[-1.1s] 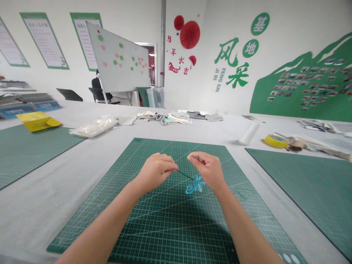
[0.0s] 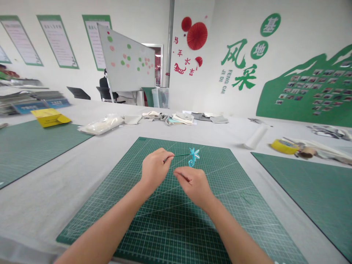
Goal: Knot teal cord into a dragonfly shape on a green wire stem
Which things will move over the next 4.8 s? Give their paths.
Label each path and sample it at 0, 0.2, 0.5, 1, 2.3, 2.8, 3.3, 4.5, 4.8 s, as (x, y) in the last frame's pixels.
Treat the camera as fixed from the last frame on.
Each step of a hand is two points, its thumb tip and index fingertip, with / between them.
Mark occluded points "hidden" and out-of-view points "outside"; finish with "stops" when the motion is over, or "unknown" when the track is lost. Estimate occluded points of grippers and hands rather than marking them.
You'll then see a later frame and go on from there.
teal cord dragonfly on green wire stem: (192, 155) (193, 160) (196, 176) (206, 169) (203, 186) (201, 153) (193, 154) (198, 151) (191, 148)
left hand: (171, 157)/(175, 157) (174, 160)/(177, 161) (178, 166)/(181, 168) (181, 163)/(183, 165) (183, 171)/(186, 175) (178, 159)/(179, 159) (172, 157)/(174, 157) (176, 156)/(175, 157) (170, 154)/(171, 155)
right hand: (177, 173)/(173, 179) (184, 169)/(178, 172) (195, 160)/(191, 162) (191, 160)/(191, 162) (196, 158)/(193, 160) (187, 165)/(187, 167) (178, 175)/(174, 181) (187, 166)/(187, 168) (180, 171)/(178, 177)

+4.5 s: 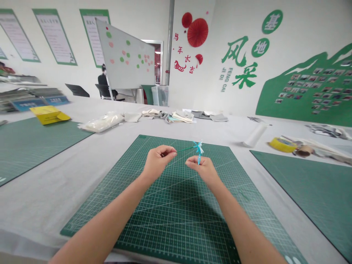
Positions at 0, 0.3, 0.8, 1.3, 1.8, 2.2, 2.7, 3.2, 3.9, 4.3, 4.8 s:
teal cord dragonfly on green wire stem: (197, 148) (191, 145) (193, 157) (207, 187) (195, 146) (193, 150) (194, 174) (208, 179) (193, 150) (181, 163) (201, 185)
left hand: (176, 154)/(176, 155) (171, 151)/(171, 152) (174, 157)/(177, 158) (185, 170)/(187, 174) (175, 153)/(175, 153) (171, 154)/(174, 155) (181, 163)/(182, 164) (183, 165)/(186, 168) (170, 155)/(174, 155) (174, 162)/(178, 163) (178, 170)/(183, 174)
right hand: (187, 163)/(186, 165) (180, 168)/(178, 173) (185, 166)/(181, 170) (197, 156)/(196, 158) (185, 162)/(184, 166) (180, 169)/(175, 174) (194, 159)/(189, 161) (195, 156)/(194, 159) (180, 168)/(177, 174) (187, 163)/(182, 166) (192, 160)/(190, 162)

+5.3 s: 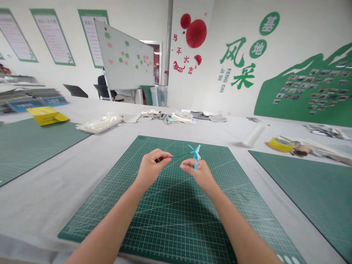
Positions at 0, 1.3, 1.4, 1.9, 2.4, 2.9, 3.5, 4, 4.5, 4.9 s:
teal cord dragonfly on green wire stem: (195, 154) (201, 186) (206, 188) (190, 148) (191, 159) (199, 183) (189, 149) (190, 159) (202, 190) (197, 157)
left hand: (171, 159)/(173, 159) (177, 171)/(182, 175) (178, 171)/(183, 175) (166, 157)/(169, 157) (169, 160)/(174, 161) (177, 170)/(183, 174) (166, 157)/(168, 157) (168, 161)/(173, 161) (177, 173)/(182, 177) (172, 162)/(174, 162)
right hand: (181, 166)/(181, 169) (190, 161)/(190, 163) (190, 161)/(189, 163) (176, 171)/(173, 175) (181, 168)/(175, 171) (191, 159)/(190, 162) (178, 170)/(176, 174) (180, 170)/(175, 172) (189, 161)/(189, 164) (181, 168)/(181, 171)

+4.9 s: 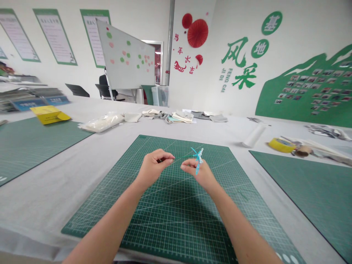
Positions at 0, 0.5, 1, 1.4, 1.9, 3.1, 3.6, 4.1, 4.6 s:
teal cord dragonfly on green wire stem: (197, 156) (191, 152) (191, 156) (195, 182) (204, 176) (196, 162) (203, 188) (203, 184) (195, 175)
left hand: (173, 161)/(175, 161) (167, 157)/(170, 158) (168, 159)/(172, 159) (176, 167)/(180, 171) (177, 166)/(181, 169) (173, 163)/(176, 164) (179, 171)/(183, 175) (177, 170)/(183, 173) (172, 167)/(181, 168)
right hand: (182, 167)/(181, 170) (176, 172)/(172, 177) (180, 169)/(174, 172) (189, 160)/(186, 162) (186, 162)/(187, 164) (183, 166)/(178, 168) (189, 160)/(189, 163) (189, 161)/(189, 163) (192, 161)/(191, 164)

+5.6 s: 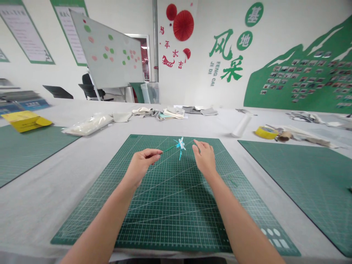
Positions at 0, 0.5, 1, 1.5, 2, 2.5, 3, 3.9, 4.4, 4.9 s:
teal cord dragonfly on green wire stem: (179, 146) (183, 148) (182, 147) (183, 147) (182, 151) (185, 170) (195, 173) (180, 148) (178, 172) (197, 184)
left hand: (161, 156)/(162, 152) (167, 159)/(169, 156) (166, 159)/(167, 156) (165, 158)/(166, 156) (161, 157)/(165, 156) (166, 160)/(170, 162) (169, 162)/(173, 165) (157, 154)/(161, 153) (164, 159)/(167, 160) (171, 167)/(175, 171)
right hand: (194, 148)/(192, 143) (168, 167)/(163, 158) (169, 159)/(169, 162) (169, 162)/(165, 167) (172, 162)/(168, 162) (180, 153)/(178, 154) (177, 158)/(179, 160) (166, 167)/(163, 170) (174, 159)/(169, 161) (180, 155)/(181, 157)

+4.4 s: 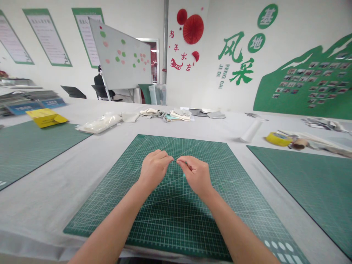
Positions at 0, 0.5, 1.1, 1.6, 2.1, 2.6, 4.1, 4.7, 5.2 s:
teal cord dragonfly on green wire stem: (184, 175) (203, 188) (188, 148) (188, 151) (174, 160) (204, 183) (195, 181) (190, 147) (187, 149)
left hand: (170, 160)/(174, 162) (177, 169)/(182, 173) (166, 155)/(167, 155) (164, 155)/(167, 155) (169, 159)/(171, 160) (177, 167)/(180, 170) (175, 167)/(180, 172) (167, 155)/(169, 155) (164, 155)/(168, 155)
right hand: (181, 161)/(176, 162) (186, 157)/(187, 159) (174, 169)/(173, 172) (172, 171)/(169, 174) (179, 163)/(175, 165) (187, 157)/(188, 159) (187, 156)/(187, 159) (177, 166)/(176, 169) (172, 171)/(170, 176)

